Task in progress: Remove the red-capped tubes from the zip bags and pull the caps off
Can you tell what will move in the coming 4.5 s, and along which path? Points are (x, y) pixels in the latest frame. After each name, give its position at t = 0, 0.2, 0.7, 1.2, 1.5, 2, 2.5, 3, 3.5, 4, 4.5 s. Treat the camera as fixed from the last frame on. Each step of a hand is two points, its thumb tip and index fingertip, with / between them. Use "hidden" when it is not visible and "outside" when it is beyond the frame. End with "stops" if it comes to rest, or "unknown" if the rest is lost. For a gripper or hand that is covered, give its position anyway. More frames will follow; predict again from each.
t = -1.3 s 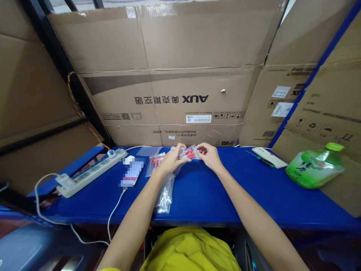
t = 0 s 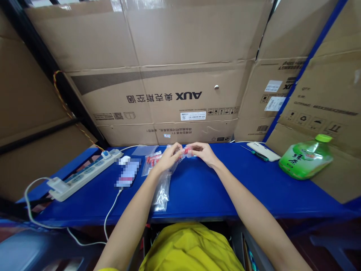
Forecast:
clear zip bag: (180, 154) (180, 154) (180, 153) (172, 143) (173, 143) (174, 144) (181, 149) (183, 149) (181, 162) (175, 151) (182, 160)
bunch of red-capped tubes: (186, 151) (186, 151) (187, 150) (196, 141) (193, 149) (194, 149) hidden hidden hidden hidden hidden
left hand: (185, 150)/(183, 152) (185, 151)/(183, 152) (185, 150)/(182, 152) (172, 143)/(167, 145) (171, 143)/(169, 145) (174, 148)/(172, 142) (181, 150)/(181, 143) (183, 152)/(181, 144) (179, 145)/(179, 149) (164, 138)/(165, 142) (176, 143)/(175, 141)
right hand: (189, 153)/(187, 147) (188, 154)/(187, 147) (190, 153)/(190, 147) (202, 142)/(203, 139) (197, 148)/(196, 146) (197, 152)/(197, 150) (195, 145)/(195, 142) (194, 145)/(196, 141) (189, 149)/(188, 144) (181, 158)/(185, 157) (189, 147)/(189, 143)

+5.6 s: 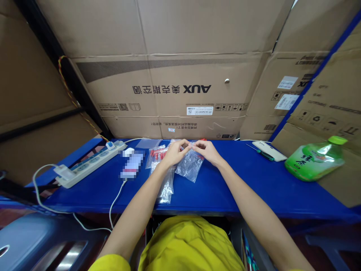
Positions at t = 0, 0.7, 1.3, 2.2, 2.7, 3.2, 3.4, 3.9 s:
clear zip bag: (190, 163) (187, 163) (187, 160) (187, 154) (185, 152) (187, 155) stops
left hand: (193, 146)/(191, 149) (192, 145)/(190, 148) (190, 144)/(189, 146) (187, 140)/(186, 143) (184, 138)/(182, 142) (191, 143)/(187, 147) (192, 144)/(189, 147) (193, 146)/(190, 149)

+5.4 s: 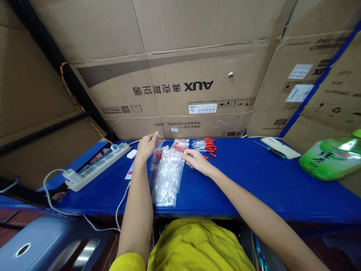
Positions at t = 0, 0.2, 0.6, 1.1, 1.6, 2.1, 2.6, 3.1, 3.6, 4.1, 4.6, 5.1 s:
clear zip bag: (169, 172) (167, 184) stops
clear zip bag: (157, 156) (157, 156) (165, 156) (175, 132) (187, 145) (197, 150) (198, 153) (197, 153) (193, 147) (193, 147) (192, 151) (198, 150)
bunch of red-capped tubes: (158, 154) (158, 154) (166, 157) (171, 129) hidden (200, 147) (200, 154) (198, 152) (196, 146) (194, 146) (196, 149) (206, 148)
left hand: (160, 134)/(162, 140) (162, 149)/(159, 148) (167, 151)/(166, 152) (163, 129)/(162, 130) (177, 134)/(179, 136) (193, 142)/(190, 143) (195, 145)/(191, 150) (191, 139)/(188, 145) (197, 147)/(191, 137) (195, 151)/(192, 141) (196, 149)/(193, 146) (194, 145)/(194, 149)
right hand: (179, 153)/(187, 160) (175, 162)/(184, 166) (169, 172)/(170, 165) (162, 191)/(159, 183) (193, 144)/(189, 147) (195, 143)/(195, 146) (192, 149)/(198, 151) (199, 144)/(204, 146) (201, 145)/(203, 142) (201, 144)/(200, 141) (199, 149)/(196, 142) (196, 147)/(194, 141)

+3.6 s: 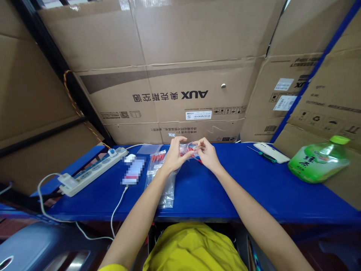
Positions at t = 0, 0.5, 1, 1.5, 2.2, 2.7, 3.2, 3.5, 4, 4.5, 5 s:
clear zip bag: (187, 151) (188, 150) (186, 153) (189, 152) (187, 152) (180, 148) (179, 143) (182, 145) (188, 151) (191, 150) (193, 157)
bunch of red-capped tubes: (189, 150) (189, 149) (189, 152) (195, 150) (188, 150) (193, 147) (198, 148) (199, 149) hidden hidden hidden
left hand: (193, 152)/(187, 142) (191, 155)/(189, 146) (192, 153)/(190, 151) (190, 150)/(190, 153) (188, 147)/(190, 148) (179, 144)/(181, 145) (177, 145)/(177, 139) (180, 148)/(179, 143) (190, 150)/(185, 143) (188, 146)/(187, 149) (189, 150)/(188, 154)
right hand: (197, 150)/(199, 147) (197, 148)/(196, 146) (195, 153)/(192, 147) (192, 152)/(191, 146) (196, 150)/(195, 145) (202, 145)/(203, 142) (205, 146)/(202, 144) (204, 144)/(203, 142) (196, 145)/(195, 144) (203, 142)/(204, 139) (200, 143)/(200, 146)

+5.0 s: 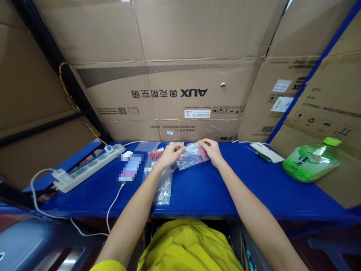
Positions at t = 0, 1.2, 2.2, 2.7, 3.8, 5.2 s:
clear zip bag: (191, 155) (183, 161) (182, 159) (182, 155) (156, 184) (156, 184)
left hand: (187, 148)/(186, 152) (189, 146)/(188, 148) (189, 146)/(189, 148) (185, 144)/(184, 147) (150, 134)/(153, 137) (160, 150)/(162, 149)
right hand: (198, 142)/(198, 144) (189, 148)/(191, 150) (190, 148)/(191, 149) (190, 147)/(191, 148) (171, 160)/(172, 160) (162, 189)/(151, 180)

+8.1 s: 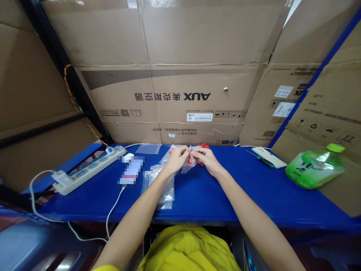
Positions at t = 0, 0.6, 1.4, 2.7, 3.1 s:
zip bag of red-capped tubes: (189, 160) (189, 161) (192, 155) (194, 151) (193, 150)
left hand: (191, 150)/(188, 157) (192, 153)/(190, 159) (190, 146)/(188, 153) (194, 157)/(192, 149) (193, 151)/(191, 149)
right hand: (191, 153)/(192, 156) (191, 153)/(195, 158) (197, 148)/(198, 154) (202, 150)/(200, 145) (199, 154)/(198, 145)

